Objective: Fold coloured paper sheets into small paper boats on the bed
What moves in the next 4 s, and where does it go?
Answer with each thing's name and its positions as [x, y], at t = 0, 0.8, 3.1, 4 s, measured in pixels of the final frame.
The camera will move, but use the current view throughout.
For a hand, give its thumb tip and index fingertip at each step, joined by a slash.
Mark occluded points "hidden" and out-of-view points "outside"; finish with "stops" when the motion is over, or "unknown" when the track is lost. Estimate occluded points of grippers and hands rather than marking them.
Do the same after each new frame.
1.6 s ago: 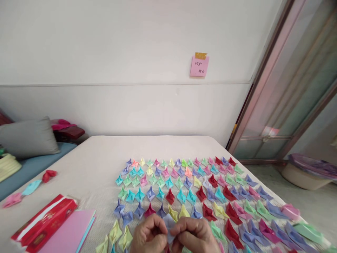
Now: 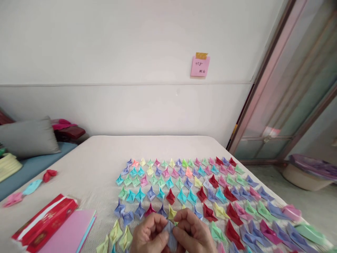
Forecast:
light purple folded paper: [171, 233] [170, 231] [170, 226] [171, 225]
right hand: [171, 226]/[175, 224] [170, 235]/[173, 228] [176, 237]/[172, 239] [175, 232]/[178, 218]

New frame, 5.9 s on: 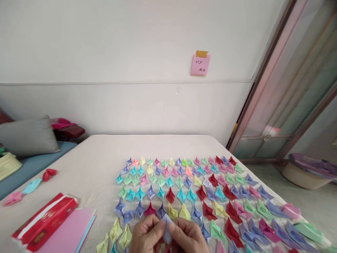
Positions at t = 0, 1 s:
light purple folded paper: [167, 228] [174, 225]
left hand: [165, 218]/[160, 237] [171, 224]/[166, 231]
right hand: [169, 217]/[171, 240] [173, 233]/[175, 221]

